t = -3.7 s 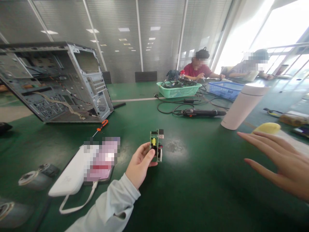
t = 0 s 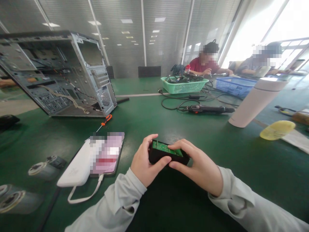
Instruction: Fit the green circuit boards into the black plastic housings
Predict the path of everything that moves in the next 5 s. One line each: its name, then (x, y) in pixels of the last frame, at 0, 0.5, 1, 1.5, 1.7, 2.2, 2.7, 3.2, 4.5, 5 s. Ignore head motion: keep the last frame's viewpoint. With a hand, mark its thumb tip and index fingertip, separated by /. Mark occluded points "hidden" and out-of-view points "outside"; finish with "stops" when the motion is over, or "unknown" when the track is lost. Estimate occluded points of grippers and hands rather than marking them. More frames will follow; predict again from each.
green circuit board with display: (168, 149) (172, 151) (174, 150) (177, 148) (179, 151) (178, 152) (174, 151) (159, 144) (159, 140) (158, 140)
black plastic housing: (168, 155) (173, 154) (172, 152) (177, 148) (179, 152) (179, 151) (184, 146) (189, 143) hidden outside
left hand: (166, 155)/(157, 137) (148, 139)/(159, 143) (151, 141)/(156, 136) (167, 156)/(164, 145) (168, 157)/(165, 151) (169, 160)/(169, 145) (171, 158)/(168, 146) (154, 143)/(168, 150) (152, 141)/(159, 143) (152, 142)/(161, 144)
right hand: (171, 160)/(169, 151) (176, 151)/(167, 161) (178, 148)/(173, 149) (183, 153)/(177, 141) (178, 158)/(175, 141) (178, 156)/(178, 143) (182, 149)/(180, 130) (187, 140)/(187, 132) unknown

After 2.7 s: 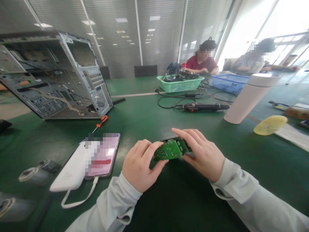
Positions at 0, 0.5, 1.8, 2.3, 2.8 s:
green circuit board with display: (168, 151) (153, 144) (154, 140) (153, 140) (156, 140)
black plastic housing: (178, 146) (183, 142) hidden (304, 162) hidden
left hand: (165, 158)/(162, 146) (149, 143)/(163, 150) (148, 142)/(154, 143) (147, 143)/(157, 144) (149, 140)/(156, 141)
right hand: (177, 149)/(173, 129) (182, 139)/(182, 131) unknown

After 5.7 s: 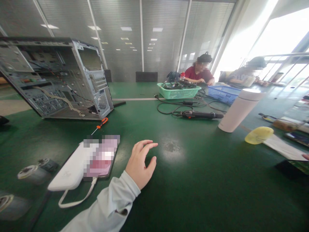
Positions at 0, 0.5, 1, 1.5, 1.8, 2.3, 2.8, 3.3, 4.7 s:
green circuit board with display: hidden (223, 150) (194, 151) (172, 153) (170, 155) (170, 151) (171, 153) (167, 158) (149, 146)
black plastic housing: hidden (224, 150) (166, 158) (173, 154) (172, 153) (172, 150) (173, 152) (172, 155) (176, 151)
left hand: (152, 156)/(157, 145) (152, 157)/(157, 146) (139, 142)/(149, 143) (145, 143)/(151, 144) (145, 144)/(151, 143) (159, 158)/(158, 146) (161, 158)/(158, 152) (165, 165)/(162, 148) (145, 148)/(157, 149)

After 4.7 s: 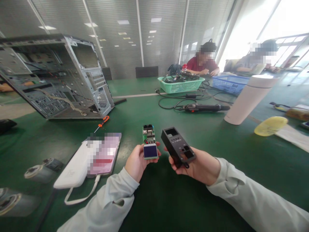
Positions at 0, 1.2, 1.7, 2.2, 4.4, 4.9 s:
green circuit board with display: (150, 142) (150, 140) (146, 137) (167, 155) hidden hidden
black plastic housing: (178, 147) (306, 164) (306, 164) (306, 164) hidden hidden
left hand: (146, 144)/(158, 145) (144, 143)/(156, 141) (146, 138)/(150, 139) (166, 163)/(160, 153) (159, 159)/(162, 142) (158, 160)/(162, 142)

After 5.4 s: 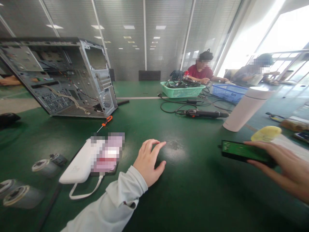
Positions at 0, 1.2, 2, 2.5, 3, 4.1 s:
green circuit board with display: hidden (172, 155) (175, 150) (176, 150) (173, 153) (154, 144)
black plastic housing: hidden (173, 157) (176, 151) (176, 151) (174, 154) (183, 144)
left hand: (162, 161)/(166, 144) (149, 141)/(158, 147) (166, 159)/(162, 150) (166, 158)/(162, 152) (170, 164)/(168, 146) (152, 145)/(163, 146)

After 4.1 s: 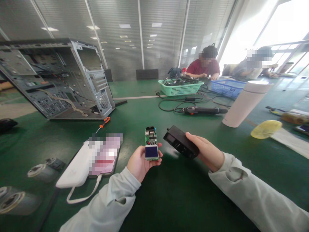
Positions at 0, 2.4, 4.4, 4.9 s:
green circuit board with display: (151, 144) (162, 145) hidden hidden
black plastic housing: (181, 142) hidden (298, 162) (298, 162)
left hand: (149, 145)/(161, 146) (164, 153)/(159, 145) (160, 159)/(161, 142) (159, 160)/(160, 142)
right hand: (182, 134)/(178, 140) (256, 156)/(246, 137) unknown

